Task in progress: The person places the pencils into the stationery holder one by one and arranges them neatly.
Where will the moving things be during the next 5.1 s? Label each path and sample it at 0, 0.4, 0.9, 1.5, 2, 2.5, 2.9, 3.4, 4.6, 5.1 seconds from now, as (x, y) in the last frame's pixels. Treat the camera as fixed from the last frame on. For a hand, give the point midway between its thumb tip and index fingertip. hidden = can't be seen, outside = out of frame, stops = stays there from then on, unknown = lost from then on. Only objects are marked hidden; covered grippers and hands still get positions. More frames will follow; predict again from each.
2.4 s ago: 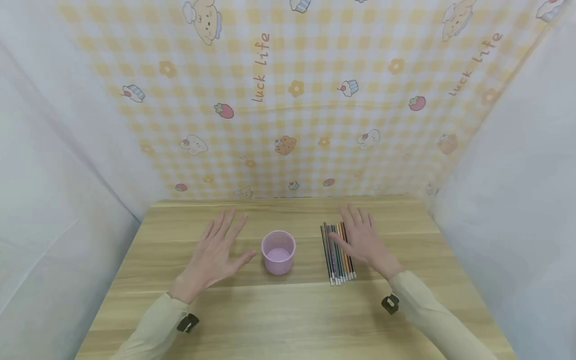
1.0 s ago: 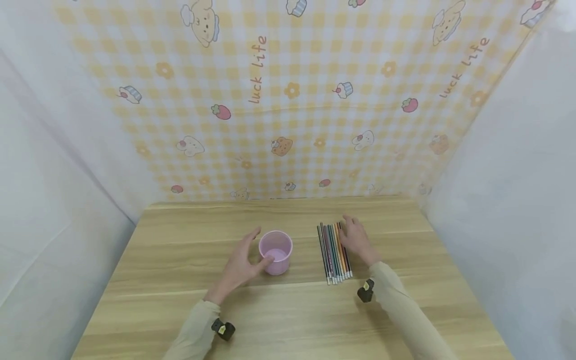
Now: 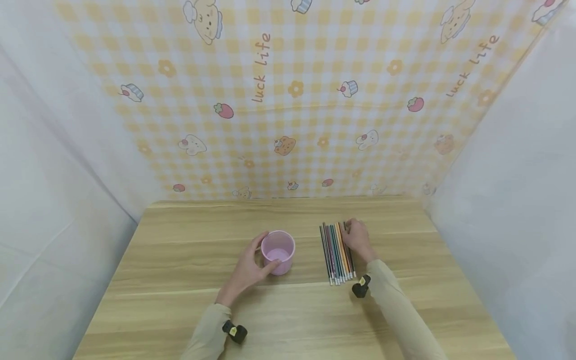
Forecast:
black pencil: (349, 250) (350, 250) (350, 247) (346, 242) (339, 233) (326, 220) (314, 208) (297, 203) (274, 232) (271, 238)
right hand: (343, 230) (344, 230) (344, 226) (340, 218) (335, 209) (326, 195) (315, 183) (294, 181) (272, 214) (268, 224)

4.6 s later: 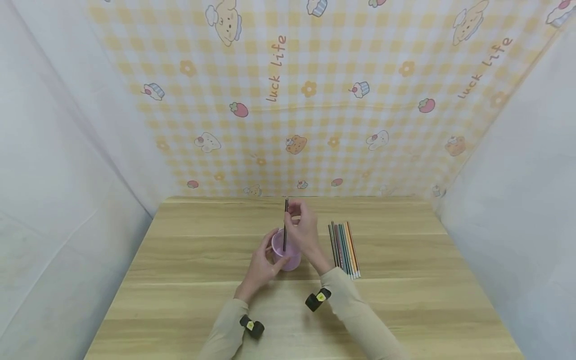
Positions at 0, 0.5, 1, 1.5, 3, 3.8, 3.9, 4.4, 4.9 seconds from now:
right hand: (283, 211) (279, 220) (278, 219) (286, 213) (344, 215) (348, 229) (348, 230) (346, 230) (347, 221)

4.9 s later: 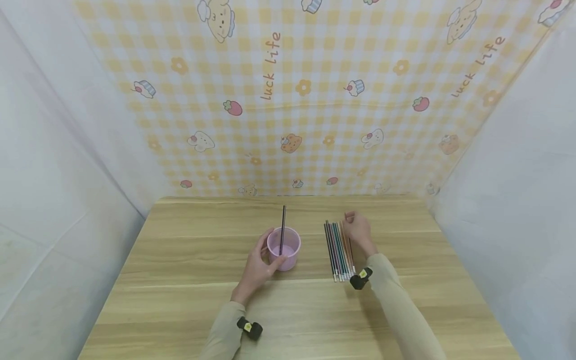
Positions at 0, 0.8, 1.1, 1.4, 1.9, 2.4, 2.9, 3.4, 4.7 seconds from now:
red-brown striped pencil: (349, 243) (333, 229) (323, 222) (312, 213) (299, 206) (291, 219) (284, 229) stops
right hand: (343, 220) (325, 202) (317, 194) (308, 185) (298, 181) (288, 195) (283, 210) (290, 207) (339, 211)

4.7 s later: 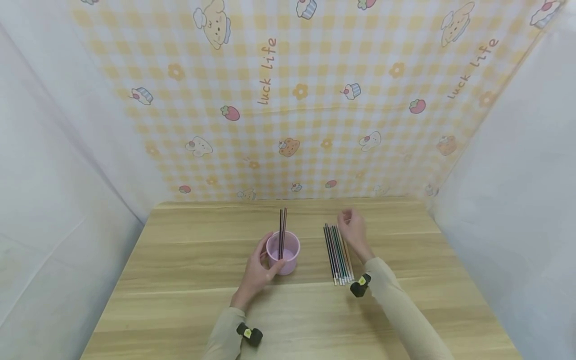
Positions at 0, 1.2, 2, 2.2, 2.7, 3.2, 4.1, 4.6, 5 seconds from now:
orange-yellow pencil: (347, 253) (349, 254) (347, 248) (346, 246) (339, 237) (325, 227) (297, 219) (290, 233) (286, 236)
right hand: (338, 214) (342, 232) (340, 222) (338, 219) (333, 209) (320, 198) (300, 192) (289, 208) (285, 218)

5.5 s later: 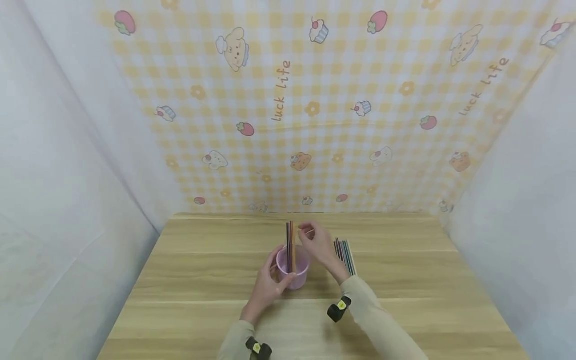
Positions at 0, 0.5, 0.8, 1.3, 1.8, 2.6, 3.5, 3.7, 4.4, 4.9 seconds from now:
yellow pencil: (356, 268) (356, 268) (356, 268) (356, 268) (356, 268) (360, 268) (358, 259) (356, 255) (343, 238) (328, 225)
right hand: (296, 231) (322, 224) (334, 225) (343, 231) (348, 240) (351, 246) (351, 231) (350, 226) (339, 209) (329, 197)

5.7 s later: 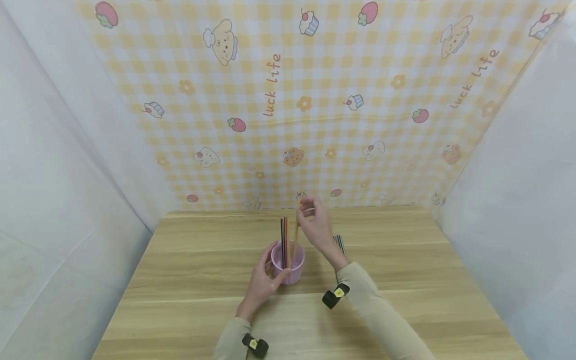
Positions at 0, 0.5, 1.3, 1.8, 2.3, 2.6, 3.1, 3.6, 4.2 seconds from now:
yellow pencil: (296, 233) (292, 239) stops
right hand: (295, 208) (288, 220) (296, 222) (319, 218) (334, 222) (339, 225) (341, 236) (342, 240) (342, 242)

